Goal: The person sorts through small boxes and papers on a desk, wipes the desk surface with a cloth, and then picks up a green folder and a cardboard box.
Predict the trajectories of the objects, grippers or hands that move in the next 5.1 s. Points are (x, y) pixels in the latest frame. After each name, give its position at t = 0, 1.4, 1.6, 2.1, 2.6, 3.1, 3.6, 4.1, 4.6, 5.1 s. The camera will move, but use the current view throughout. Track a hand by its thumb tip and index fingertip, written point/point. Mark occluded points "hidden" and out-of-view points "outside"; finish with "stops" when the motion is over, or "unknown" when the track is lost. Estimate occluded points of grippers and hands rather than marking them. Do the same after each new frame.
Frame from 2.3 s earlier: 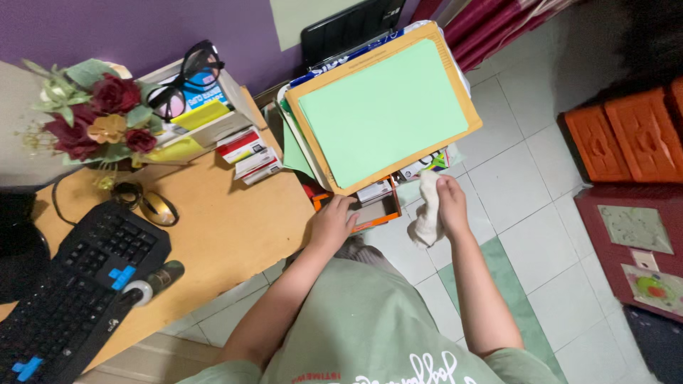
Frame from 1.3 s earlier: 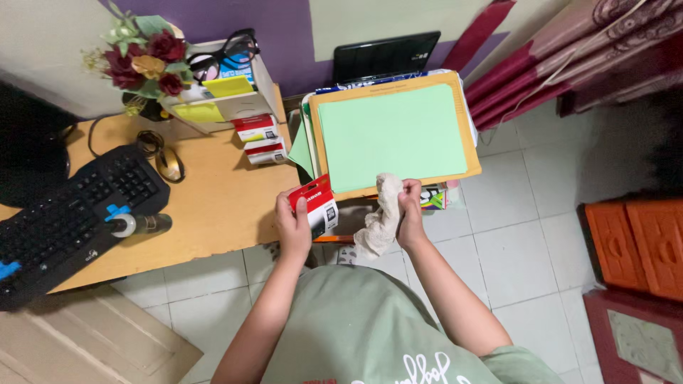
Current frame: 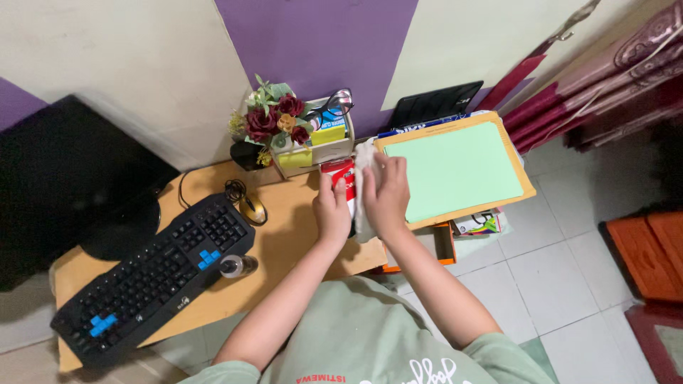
off-white cloth: (364, 181) (417, 227) (416, 225) (429, 219) (428, 206) (395, 197) (382, 208) (377, 212) (374, 217) (392, 233)
red and white Canon ink box: (340, 187) (377, 205) (379, 207) (392, 208) (403, 183) (372, 211) (364, 209) (351, 194) (345, 204) (367, 213)
left hand: (341, 180)/(338, 178) (360, 172)/(362, 173) (356, 178)/(359, 182) (366, 178)/(369, 183) (391, 206)/(380, 177) (365, 212)/(372, 198) (362, 209)/(372, 205) (334, 202)/(349, 191) (329, 213)/(344, 206) (348, 213)/(356, 203)
right hand: (364, 173)/(375, 156) (422, 225)/(407, 203) (420, 219)/(412, 196) (441, 211)/(423, 181) (400, 212)/(430, 178) (396, 190)/(389, 176) (380, 211)/(378, 195) (376, 228)/(370, 208) (376, 224)/(372, 204) (386, 212)/(387, 197)

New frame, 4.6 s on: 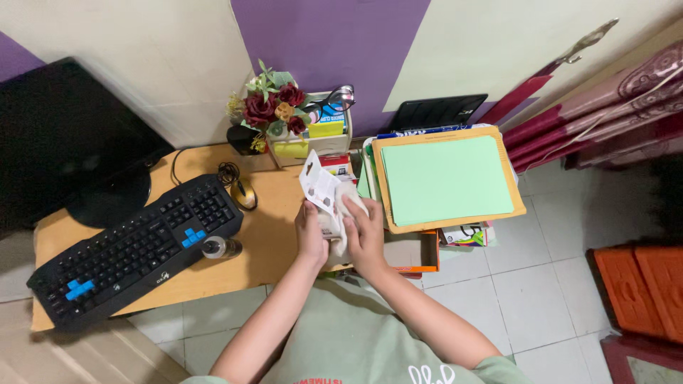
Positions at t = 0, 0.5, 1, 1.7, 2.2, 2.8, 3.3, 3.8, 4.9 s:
off-white cloth: (346, 211) (363, 230) (372, 221) (359, 248) (343, 215) (349, 220) (350, 236) (352, 233) (374, 228)
red and white Canon ink box: (322, 195) (342, 207) (327, 201) (333, 194) (338, 191) (326, 193) (331, 203) (317, 213) (345, 192)
left hand: (305, 202)/(322, 197) (324, 205)/(334, 196) (324, 209)/(306, 190) (323, 205)/(297, 184) (319, 198)/(334, 194) (321, 197)/(333, 197) (318, 201)/(323, 186) (326, 227)/(300, 190) (338, 201)/(327, 201)
right hand: (347, 218)/(346, 198) (359, 208)/(364, 193) (392, 201)/(386, 199) (372, 207)/(351, 202) (340, 226)/(341, 209) (350, 221)/(349, 201) (344, 218)/(358, 188) (347, 222)/(351, 207) (363, 218)/(376, 184)

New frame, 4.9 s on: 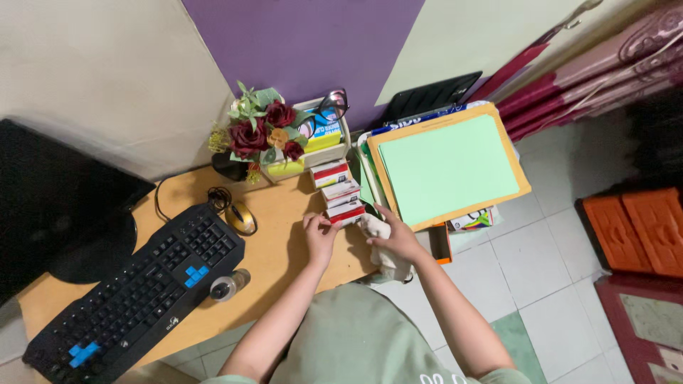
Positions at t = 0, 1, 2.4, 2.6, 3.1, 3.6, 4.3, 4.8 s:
off-white cloth: (382, 245) (381, 231) (478, 189) stops
black and white pen box: (468, 220) (468, 220) (468, 220) (468, 220) (474, 212) (477, 209) (502, 206) (461, 208)
left hand: (340, 223)/(328, 224) (348, 231)/(315, 203) (446, 230)/(435, 219) (474, 229)/(467, 217) (473, 219)/(469, 209) (473, 229)/(470, 220) (489, 229)/(487, 223) (471, 213)/(459, 204)
right hand: (370, 242)/(378, 202) (373, 231)/(373, 196) (483, 195)/(499, 185) (497, 206)/(508, 205) (480, 206)/(489, 207) (482, 203)/(499, 209) (515, 206)/(516, 207) (511, 192)/(507, 180)

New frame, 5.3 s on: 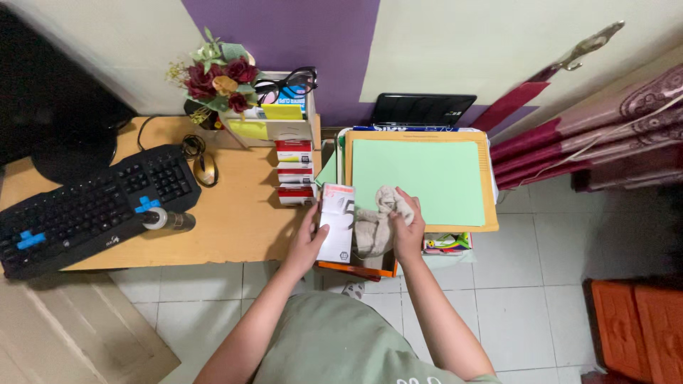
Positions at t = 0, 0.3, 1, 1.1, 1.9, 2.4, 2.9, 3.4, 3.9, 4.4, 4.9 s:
off-white cloth: (381, 221) (328, 215) (303, 249) (329, 206) (306, 236) (308, 223) (266, 210) (198, 220) (150, 253) (169, 263) (245, 218)
black and white pen box: (336, 223) (338, 205) (312, 198) (315, 217) (294, 204) (280, 224) (246, 196) (214, 204) (176, 188) (166, 180) (234, 227)
left hand: (327, 228)/(316, 205) (326, 230)/(320, 199) (300, 202)/(292, 172) (305, 215)/(305, 186) (281, 201)/(277, 174) (267, 218)/(269, 191) (245, 233)/(230, 193) (197, 215)/(219, 197) (148, 198)/(175, 183) (143, 191)/(158, 169) (205, 236)/(229, 219)
right hand: (391, 214)/(393, 190) (327, 226)/(323, 208) (305, 225)/(304, 211) (340, 188)/(343, 175) (313, 208)/(325, 198) (320, 193)/(328, 185) (268, 192)/(278, 191) (210, 203)/(221, 195) (156, 233)/(157, 219) (174, 233)/(177, 220) (245, 215)/(250, 207)

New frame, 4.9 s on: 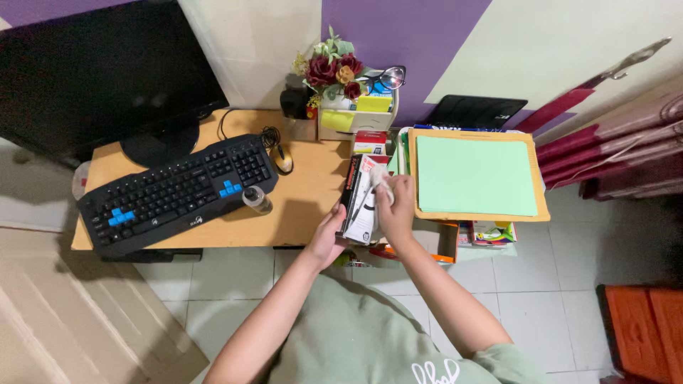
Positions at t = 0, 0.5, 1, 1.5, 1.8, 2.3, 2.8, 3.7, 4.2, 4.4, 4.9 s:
off-white cloth: (380, 189) (375, 229) (394, 198) (373, 239) (378, 232) (388, 235) (392, 232) (531, 284) (542, 262) (558, 281) (571, 281)
black and white pen box: (362, 199) (358, 210) (347, 208) (338, 191) (356, 201) (333, 183) (342, 164) stops
colorful Stabilo highlighter box: (493, 231) (493, 231) (493, 231) (493, 231) (493, 231) (493, 231) (493, 231) (493, 231) (501, 242) (511, 251) (531, 246)
left hand: (342, 205)/(356, 193) (354, 223)/(342, 204) (339, 214)/(342, 206) (333, 197)/(339, 192) (356, 212)/(367, 209) (332, 201)/(330, 192) (332, 180)/(325, 168) (503, 260)/(502, 245) (521, 249)/(507, 232) (521, 260)/(512, 248) (547, 262)/(534, 233)
right hand: (378, 187)/(382, 180) (376, 217)/(376, 206) (411, 173)/(402, 164) (381, 228)/(385, 212) (367, 232)/(385, 206) (398, 209)/(396, 202) (410, 210)/(411, 206) (543, 247)/(555, 247) (552, 239)/(567, 235) (571, 262)/(576, 256) (580, 265)/(601, 258)

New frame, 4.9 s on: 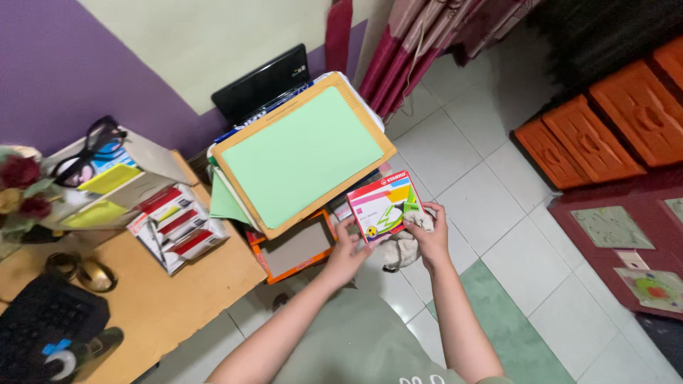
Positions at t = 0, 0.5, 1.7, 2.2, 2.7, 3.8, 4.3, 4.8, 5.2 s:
off-white cloth: (404, 243) (280, 289) (105, 312) (168, 291) (167, 313) (180, 305) (104, 353) (129, 328) (144, 313)
colorful Stabilo highlighter box: (385, 206) (257, 270) (169, 300) (195, 288) (187, 299) (172, 280) (174, 272) (160, 259) (167, 257)
left hand: (372, 241)/(352, 216) (206, 296)/(199, 266) (85, 343)/(57, 324) (110, 333)/(106, 310) (102, 347)/(84, 321) (93, 343)/(96, 328) (110, 328)/(111, 318) (131, 319)/(123, 307) (140, 320)/(147, 305)
right hand: (404, 224)/(421, 205) (292, 254)/(302, 239) (111, 328)/(99, 301) (165, 278)/(159, 266) (158, 294)/(154, 280) (176, 275)/(177, 267) (115, 369)/(99, 352) (129, 349)/(133, 322) (140, 318)/(149, 294)

